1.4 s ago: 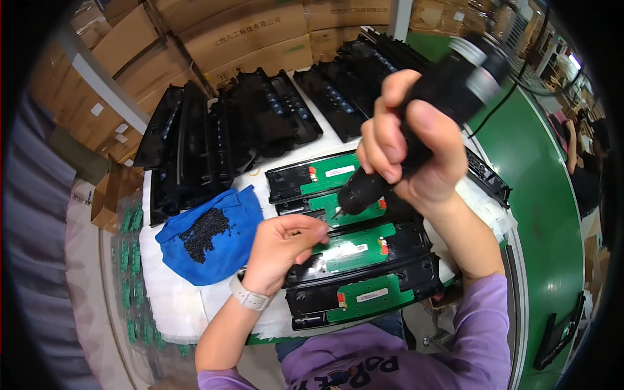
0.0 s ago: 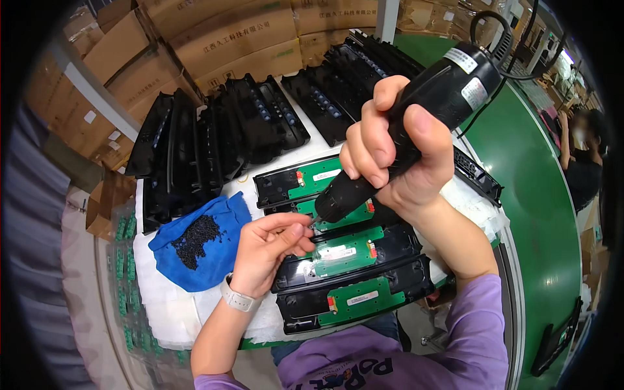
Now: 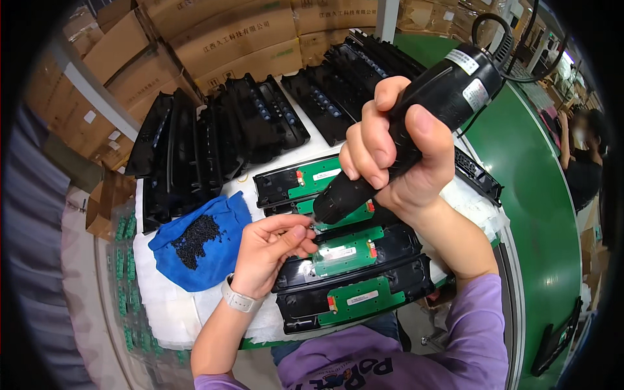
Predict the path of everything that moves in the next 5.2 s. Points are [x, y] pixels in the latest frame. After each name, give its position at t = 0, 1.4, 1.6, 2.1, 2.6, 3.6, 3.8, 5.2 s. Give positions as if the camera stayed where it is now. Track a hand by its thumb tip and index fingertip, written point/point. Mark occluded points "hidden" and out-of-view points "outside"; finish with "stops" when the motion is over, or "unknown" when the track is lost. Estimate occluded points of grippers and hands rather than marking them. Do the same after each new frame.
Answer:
black electric screwdriver: [414, 128] [380, 103] [380, 102] [356, 117] [407, 112] [405, 81] [393, 87] [407, 106]
left hand: [299, 226]/[306, 218] [259, 210]/[270, 204] [264, 209]/[278, 213] [282, 213]/[285, 213] [296, 225]/[296, 232] [239, 212]/[256, 201] [246, 211]/[255, 199] [289, 222]/[292, 214]
right hand: [422, 104]/[377, 97] [342, 118]/[345, 106] [340, 117]/[345, 108] [314, 142]/[325, 127] [412, 102]/[368, 97] [373, 81]/[363, 75] [360, 89]/[359, 82] [415, 85]/[367, 82]

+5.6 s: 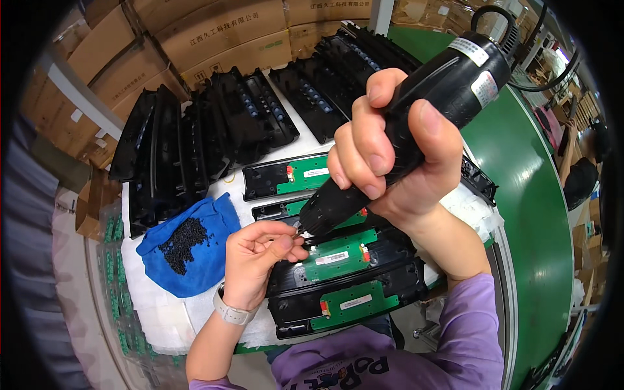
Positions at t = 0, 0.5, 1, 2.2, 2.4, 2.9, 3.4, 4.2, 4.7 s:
black electric screwdriver: [411, 130] [415, 139] [392, 137] [437, 177] [435, 178] [434, 148] [400, 127] [446, 149] [450, 183]
left hand: [290, 238]/[294, 229] [293, 247]/[296, 236] [273, 222]/[285, 214] [292, 231]/[297, 232] [301, 242]/[303, 239] [284, 228]/[292, 224] [270, 221]/[275, 217] [291, 234]/[287, 230] [311, 252]/[311, 258]
right hand: [437, 98]/[374, 89] [424, 121]/[368, 109] [349, 166]/[347, 144] [478, 165]/[420, 135] [479, 156]/[423, 135] [424, 128]/[393, 115] [356, 139]/[359, 129] [432, 151]/[402, 133] [469, 174]/[418, 153]

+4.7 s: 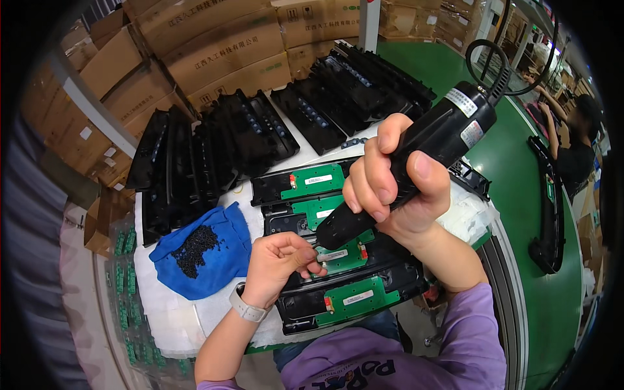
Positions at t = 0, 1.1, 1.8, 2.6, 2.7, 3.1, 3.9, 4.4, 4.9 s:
black electric screwdriver: [414, 162] [403, 119] [390, 130] [389, 156] [389, 160] [391, 158] [408, 154] [417, 166] [413, 174]
handful of small black screws: hidden hidden hidden hidden hidden [191, 248] [289, 233] [299, 249] [287, 253]
left hand: [312, 249]/[312, 254] [296, 213]/[299, 200] [295, 217]/[300, 203] [195, 257]/[188, 254] [195, 256]/[190, 253] [189, 239]/[193, 239] [281, 227]/[292, 225] [298, 244]/[305, 241] [307, 251]/[310, 244]
right hand: [428, 151]/[386, 142] [372, 129]/[371, 118] [348, 151]/[361, 139] [382, 167]/[368, 141] [374, 178]/[364, 149] [363, 180]/[360, 150] [418, 162]/[380, 143] [465, 151]/[410, 130] [458, 153]/[406, 134]

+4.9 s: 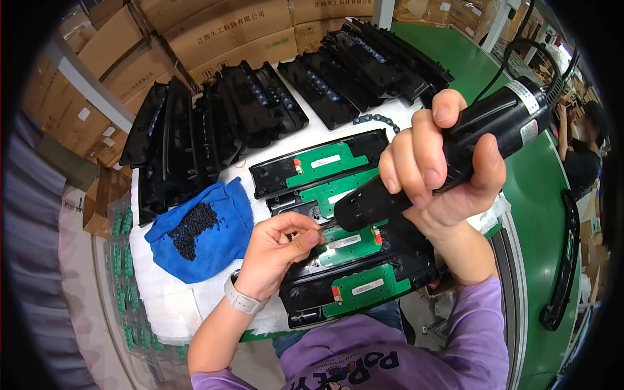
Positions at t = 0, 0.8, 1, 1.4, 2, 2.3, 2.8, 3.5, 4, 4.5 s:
black electric screwdriver: [450, 154] [427, 144] [447, 114] [422, 90] [413, 91] [412, 92] [448, 127] [430, 133] [415, 125] [403, 118]
left hand: [316, 234]/[319, 226] [329, 245]/[329, 237] [316, 236]/[318, 232] [276, 210]/[277, 207] [270, 202]/[274, 196] [269, 201]/[275, 197] [303, 220]/[310, 212] [313, 228]/[315, 220] [261, 205]/[273, 201] [269, 207]/[279, 204]
right hand: [498, 137]/[446, 108] [452, 107]/[417, 99] [443, 83]/[412, 81] [393, 92]/[389, 89] [382, 98]/[385, 100] [380, 99]/[388, 105] [462, 105]/[421, 97] [439, 100]/[409, 104] unknown

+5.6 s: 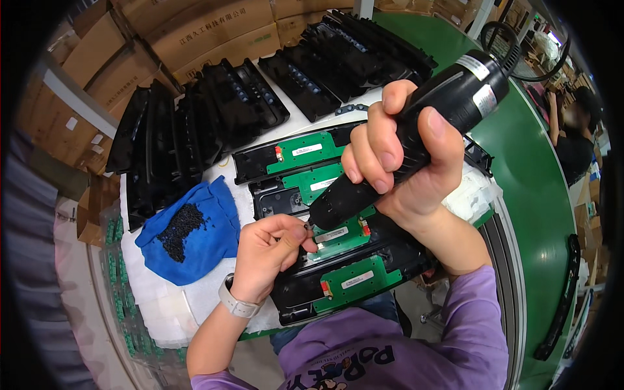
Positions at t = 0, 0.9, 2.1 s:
black electric screwdriver: [417, 135] [363, 126] [423, 131]
left hand: [303, 225]/[307, 227] [269, 208]/[280, 203] [304, 225]/[311, 223]
right hand: [434, 106]/[391, 100] [317, 172]/[327, 165] [435, 118]/[398, 101]

